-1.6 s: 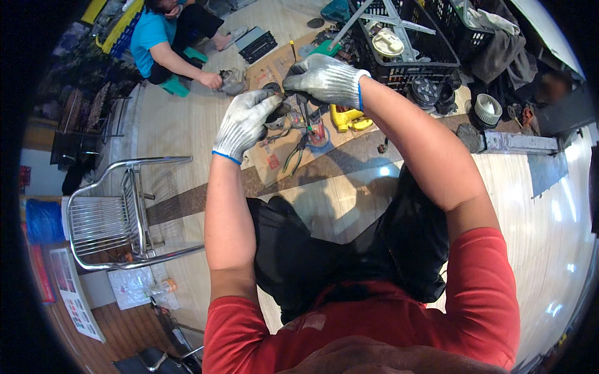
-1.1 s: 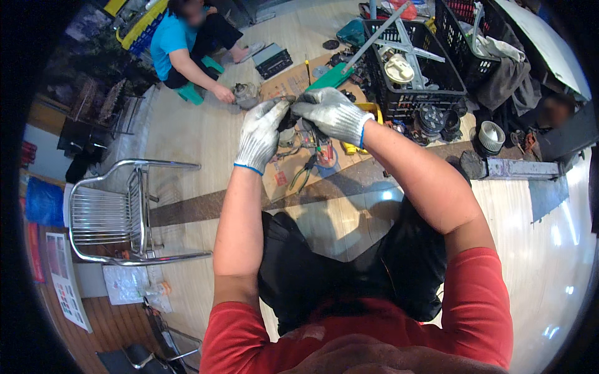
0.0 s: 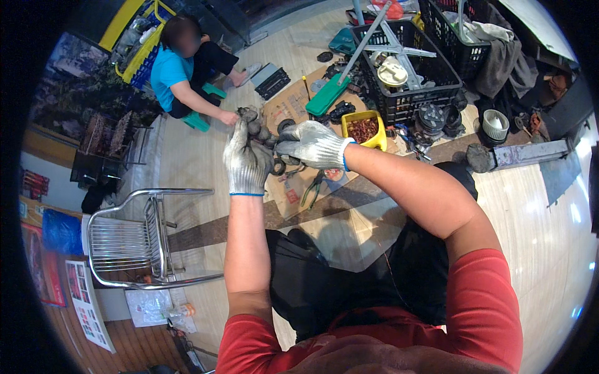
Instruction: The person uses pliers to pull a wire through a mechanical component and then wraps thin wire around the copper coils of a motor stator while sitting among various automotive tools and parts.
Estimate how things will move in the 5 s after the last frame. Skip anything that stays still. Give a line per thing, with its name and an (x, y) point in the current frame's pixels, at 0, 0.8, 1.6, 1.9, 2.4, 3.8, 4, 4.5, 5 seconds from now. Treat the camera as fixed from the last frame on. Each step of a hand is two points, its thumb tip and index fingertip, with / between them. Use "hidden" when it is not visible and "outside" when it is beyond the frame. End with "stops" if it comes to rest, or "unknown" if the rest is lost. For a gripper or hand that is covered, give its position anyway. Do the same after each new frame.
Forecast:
thin copper wire coil: (261, 142) hidden hidden hidden hidden (259, 137) (271, 142) (302, 137) (287, 130)
left hand: (239, 119)/(250, 115) (274, 134)/(285, 136) (297, 141)/(301, 148) (295, 134)/(298, 140) (288, 127)/(290, 132) (246, 123)/(258, 112) (262, 129)/(276, 122) (299, 139)/(304, 139) (280, 126)/(285, 123)
right hand: (283, 154)/(283, 150) (313, 152)/(309, 146) (312, 135)/(310, 131) (303, 128)/(309, 128) (295, 130)/(307, 129) (291, 147)/(300, 144) (304, 141)/(313, 139) (307, 121)/(314, 119) (300, 130)/(300, 129)

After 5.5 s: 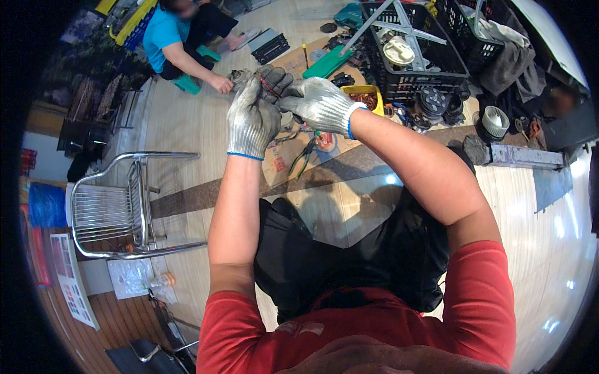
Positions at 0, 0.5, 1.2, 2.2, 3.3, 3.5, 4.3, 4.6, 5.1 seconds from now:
thin copper wire coil: (268, 85) (259, 94) (298, 100) (270, 93) (271, 89) (262, 92) (284, 98) (272, 86) (266, 86)
left hand: (250, 78)/(266, 68) (242, 79)/(257, 70) (298, 101)/(301, 102) (255, 80)/(262, 69) (254, 78)/(264, 68) (261, 90)/(274, 85) (269, 83)/(286, 82) (250, 76)/(272, 70) (244, 76)/(262, 67)
right hand: (294, 107)/(283, 107) (286, 111)/(292, 108) (310, 83)/(319, 80) (294, 112)/(286, 113) (300, 111)/(301, 108) (299, 104)/(293, 106) (294, 91)/(302, 90) (298, 106)/(287, 103) (297, 110)/(289, 108)

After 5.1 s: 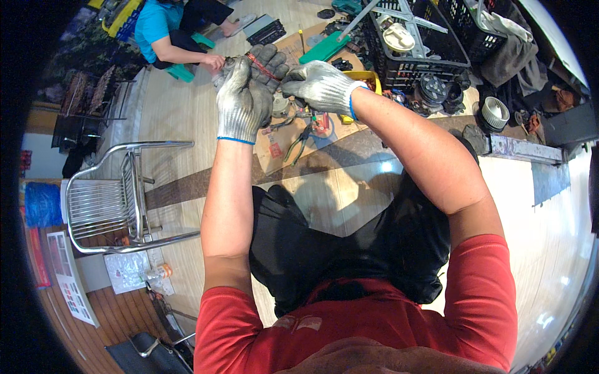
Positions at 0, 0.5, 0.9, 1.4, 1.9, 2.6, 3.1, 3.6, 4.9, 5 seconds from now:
thin copper wire coil: (262, 68) (261, 77) (288, 83) (280, 78) (244, 80) (257, 68) (268, 71) hidden hidden hidden
left hand: (240, 58)/(258, 49) (244, 61)/(260, 56) (275, 71)/(289, 78) (264, 61)/(282, 63) (221, 60)/(234, 53) (225, 64)/(241, 61) (237, 66)/(252, 65) (234, 68)/(248, 57) (281, 71)/(288, 69) (280, 71)/(288, 68)
right hand: (295, 93)/(287, 91) (297, 89)/(302, 86) (308, 73)/(315, 70) (294, 74)/(300, 71) (281, 109)/(281, 99) (286, 85)/(287, 82) (290, 96)/(288, 86) (272, 89)/(273, 95) (279, 77)/(273, 69) (278, 77)/(273, 69)

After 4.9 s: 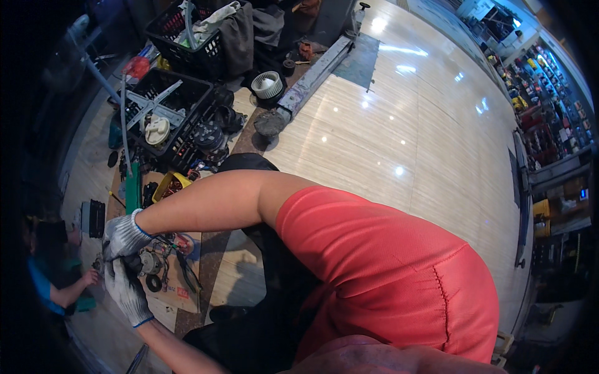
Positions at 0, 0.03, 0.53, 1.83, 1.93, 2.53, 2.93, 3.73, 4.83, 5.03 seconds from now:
thin copper wire coil: hidden hidden hidden (101, 268) (100, 270) (104, 283) hidden hidden (102, 303) (97, 298)
left hand: (114, 257)/(117, 248) (113, 257)/(116, 248) (107, 261)/(108, 254) (90, 275)/(88, 257) (90, 274)/(87, 259) (87, 287)/(86, 274) (89, 280)/(93, 266) (94, 272)/(99, 268) (85, 306)/(86, 293) (84, 305)/(83, 289)
right hand: (120, 257)/(112, 256) (119, 258)/(112, 256) (110, 259)/(108, 255) (105, 243)/(111, 232) (117, 257)/(119, 255) (126, 270)/(132, 263) (134, 251)/(136, 251) (133, 267)/(139, 268) (136, 276)/(142, 275) (139, 275)/(143, 272)

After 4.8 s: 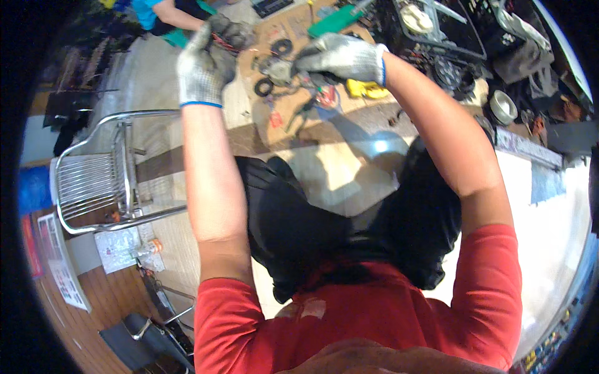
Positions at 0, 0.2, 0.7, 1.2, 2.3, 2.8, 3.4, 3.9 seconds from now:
thin copper wire coil: (225, 44) (225, 34) (277, 23) (293, 24) (311, 38) (322, 24) (313, 22) (311, 11)
left hand: (198, 27)/(218, 20) (198, 26)/(219, 14) (271, 26)/(283, 23) (287, 19)/(288, 24) (305, 33)/(298, 31) (319, 28)/(304, 33) (316, 38)/(303, 35) (316, 30)/(312, 38)
right hand: (301, 69)/(301, 75) (303, 72)/(303, 74) (306, 23)/(294, 15) (306, 27)/(302, 22) (318, 22)/(316, 20) (330, 10)/(332, 3) (331, 12)/(326, 7) outside/(333, 10)

